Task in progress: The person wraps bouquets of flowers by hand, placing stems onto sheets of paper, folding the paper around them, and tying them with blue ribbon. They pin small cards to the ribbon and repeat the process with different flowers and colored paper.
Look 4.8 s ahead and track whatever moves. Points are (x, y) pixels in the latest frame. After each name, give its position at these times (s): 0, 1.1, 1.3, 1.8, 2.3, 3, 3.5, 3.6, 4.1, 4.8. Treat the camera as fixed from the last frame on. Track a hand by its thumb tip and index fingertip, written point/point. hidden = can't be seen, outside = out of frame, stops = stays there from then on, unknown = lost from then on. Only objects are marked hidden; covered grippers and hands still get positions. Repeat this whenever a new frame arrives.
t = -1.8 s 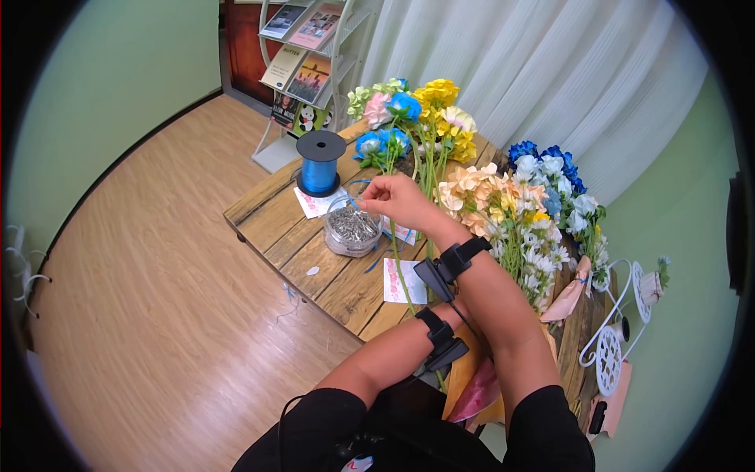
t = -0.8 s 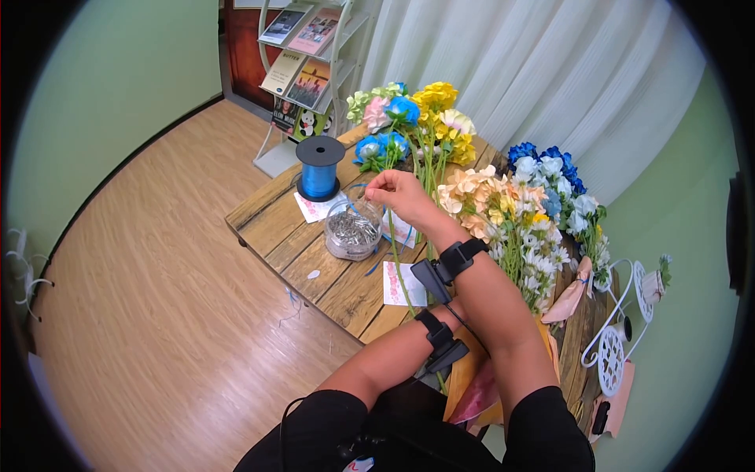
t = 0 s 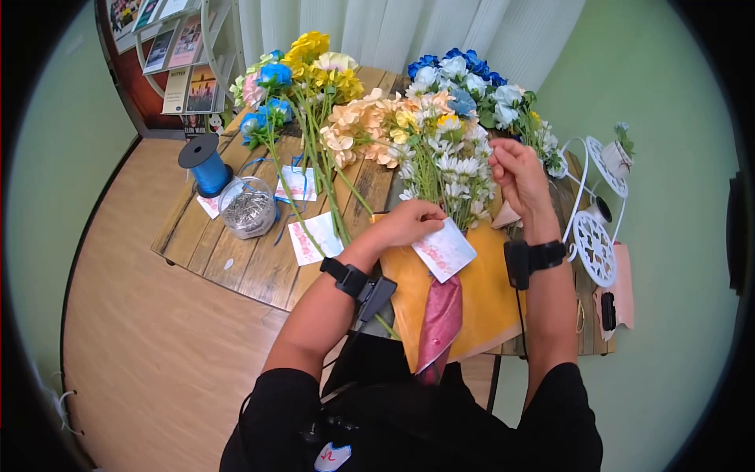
small floral card: (445, 250) (458, 257) stops
silver safety pin: (488, 150) (473, 211) (468, 213) (462, 218) (460, 224) stops
left hand: (443, 228)/(445, 222) (454, 262)/(458, 235) stops
right hand: (497, 147)/(491, 144) (482, 201)/(477, 201) (474, 205)/(472, 207) (466, 212)/(466, 218) (462, 216)/(463, 223) (463, 217)/(464, 224) (469, 221)/(467, 220) (468, 224)/(465, 222) (466, 219)/(462, 213) (464, 219)/(461, 214)

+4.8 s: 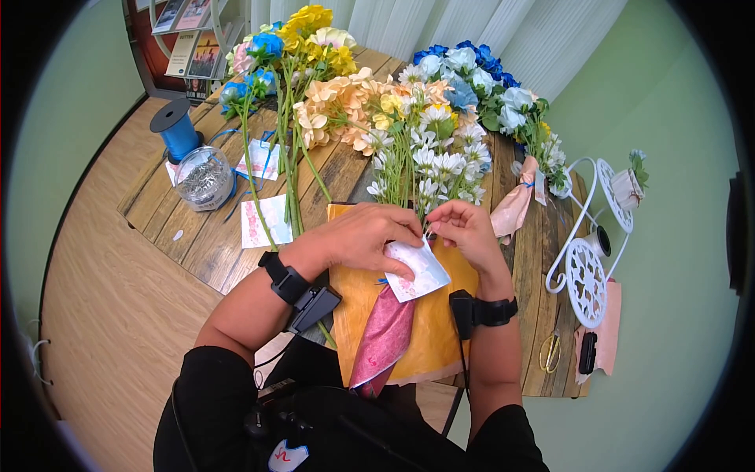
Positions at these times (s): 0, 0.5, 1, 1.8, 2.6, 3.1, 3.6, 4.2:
pink-wrapped bouquet of white and peach flowers: (415, 200) (415, 200) (416, 201) hidden (415, 201) (415, 201) (414, 200) (403, 183)
right hand: (434, 226)/(430, 219) (429, 231)/(427, 227) (436, 235)/(433, 226) (434, 240)/(434, 233) (435, 242)/(433, 237) (434, 244)/(429, 240) (433, 234)/(434, 231) (421, 299)/(433, 302)

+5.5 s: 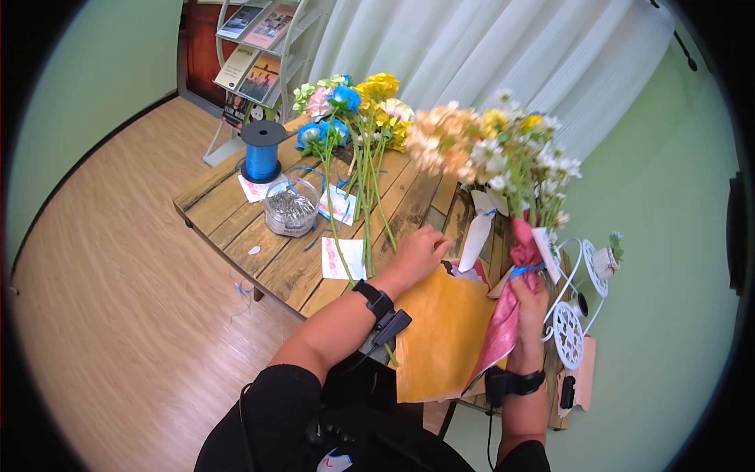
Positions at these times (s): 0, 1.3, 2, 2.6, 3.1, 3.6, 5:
pink-wrapped bouquet of white and peach flowers: (517, 210) (433, 149) stops
small floral card: (546, 254) (436, 165) stops
bunch of blue, yellow and pink flowers: (361, 142) (361, 142) (361, 133) (371, 115) (374, 125) (369, 132) (380, 128)
left hand: (449, 244)/(443, 244) (406, 207)/(400, 203) (395, 214)/(390, 208) (416, 208)/(418, 204) (430, 214)/(430, 208) (411, 200)/(410, 196) (402, 196)/(402, 193)
right hand: (513, 275)/(519, 261) (382, 148)/(399, 143) (326, 177)/(335, 183) (374, 114)/(376, 117) (376, 123)/(386, 126) (356, 161)/(371, 160) (371, 151)/(373, 152)

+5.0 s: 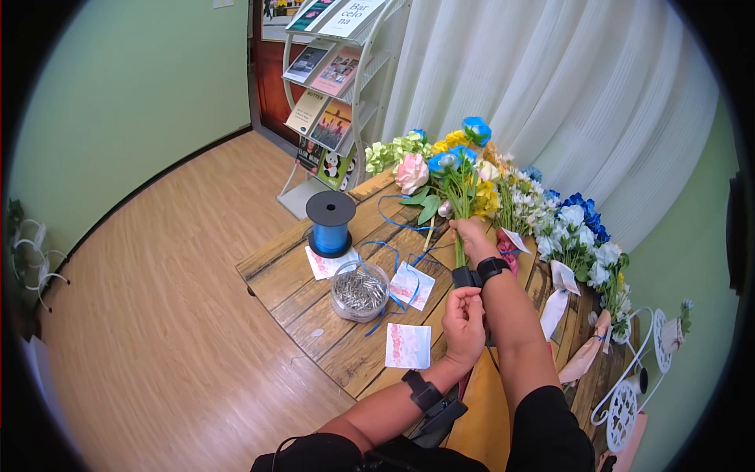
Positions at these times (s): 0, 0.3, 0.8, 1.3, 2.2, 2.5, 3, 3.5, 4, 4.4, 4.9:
bunch of blue, yellow and pink flowers: (458, 192) (469, 167) (520, 118) (583, 134) (586, 166) (608, 159) (606, 164) (623, 165) (651, 168) (676, 189) (681, 275)
yellow wrapping paper: (485, 415) (485, 415) (485, 415) (485, 415) (522, 420) (522, 423) (515, 422) (509, 423) (506, 425) (507, 422) (491, 424)
strip of blue ribbon: (387, 215) (388, 214) (443, 176) (473, 241) (507, 177) (542, 174) (539, 187) (548, 177) (576, 182) (590, 183) (614, 297)
left hand: (477, 295)/(477, 291) (476, 296)/(476, 292) (474, 293)/(466, 280) (480, 290)/(460, 271) (524, 371)/(523, 365) (511, 373)/(523, 368) (514, 356)/(525, 348) (502, 355)/(499, 347) (495, 371)/(487, 364) (496, 360)/(488, 353) (541, 317)/(528, 267)
right hand: (448, 223)/(450, 224) (463, 201)/(466, 205) (518, 170)/(521, 174) (584, 212)/(580, 211) (576, 167)/(574, 173) (598, 157)/(596, 162) (592, 170)/(590, 175) (611, 166)/(608, 171) (638, 167)/(635, 172) (659, 206)/(656, 213) (651, 356)/(647, 345)

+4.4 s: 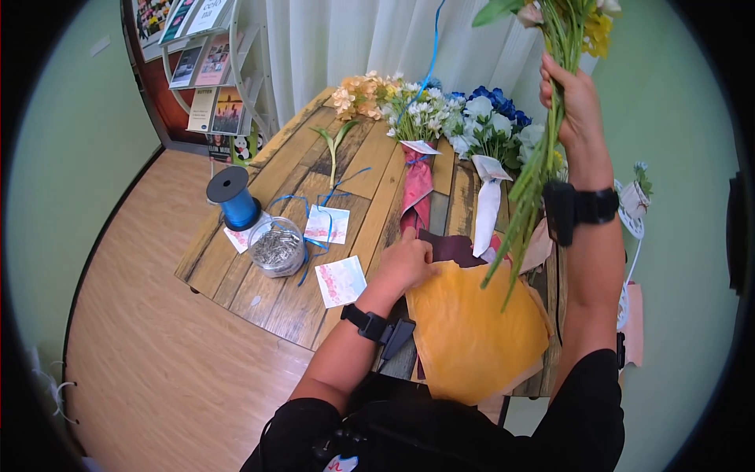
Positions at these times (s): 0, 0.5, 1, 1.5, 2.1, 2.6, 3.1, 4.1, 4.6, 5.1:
bunch of blue, yellow and pink flowers: (564, 35) (592, 112) (562, 165) (549, 204) (506, 231) (526, 231) (518, 243) (516, 267) (507, 265) (504, 269)
strip of blue ribbon: (434, 53) (483, 145) (439, 188) (391, 191) (347, 195) stops
left hand: (434, 267)/(423, 263) (438, 204)/(402, 158) (455, 207)/(461, 209) (341, 167)/(328, 172) (491, 313)/(481, 315) (479, 322)/(474, 322) (486, 329)/(481, 331) (504, 364)/(481, 338) (485, 350)/(478, 325) (489, 349)/(469, 323)
right hand: (544, 56)/(544, 64) (597, 214)/(589, 203) (560, 262)/(555, 252) (542, 271)/(542, 271) (487, 293)/(488, 292) (506, 294)/(508, 291) (494, 309)/(507, 294) (526, 299)/(498, 294) (529, 321)/(531, 320) (527, 349)/(530, 341)

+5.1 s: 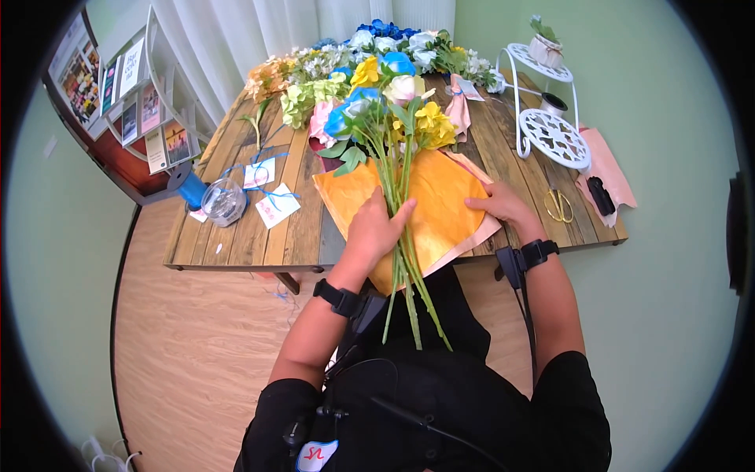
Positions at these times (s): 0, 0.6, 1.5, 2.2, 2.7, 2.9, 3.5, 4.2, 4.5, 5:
yellow wrapping paper: (418, 215) (403, 213) (405, 213) (411, 212) (401, 219) (392, 218) (404, 216) stops
left hand: (406, 204)/(381, 192) (333, 195)/(315, 192) (414, 233)/(358, 193) (401, 217)/(379, 178) (336, 204)/(305, 194) (337, 202)/(322, 205) (344, 202)/(338, 200) (376, 250)/(357, 234) (407, 286)/(380, 250) (397, 263)/(378, 239)
right hand: (467, 205)/(473, 200) (464, 189)/(464, 180) (453, 205)/(453, 190) (468, 206)/(469, 190) (441, 203)/(440, 183) (408, 204)/(407, 186) (456, 198)/(456, 185) (431, 241)/(439, 215) (427, 244)/(434, 217) (426, 242)/(432, 221)

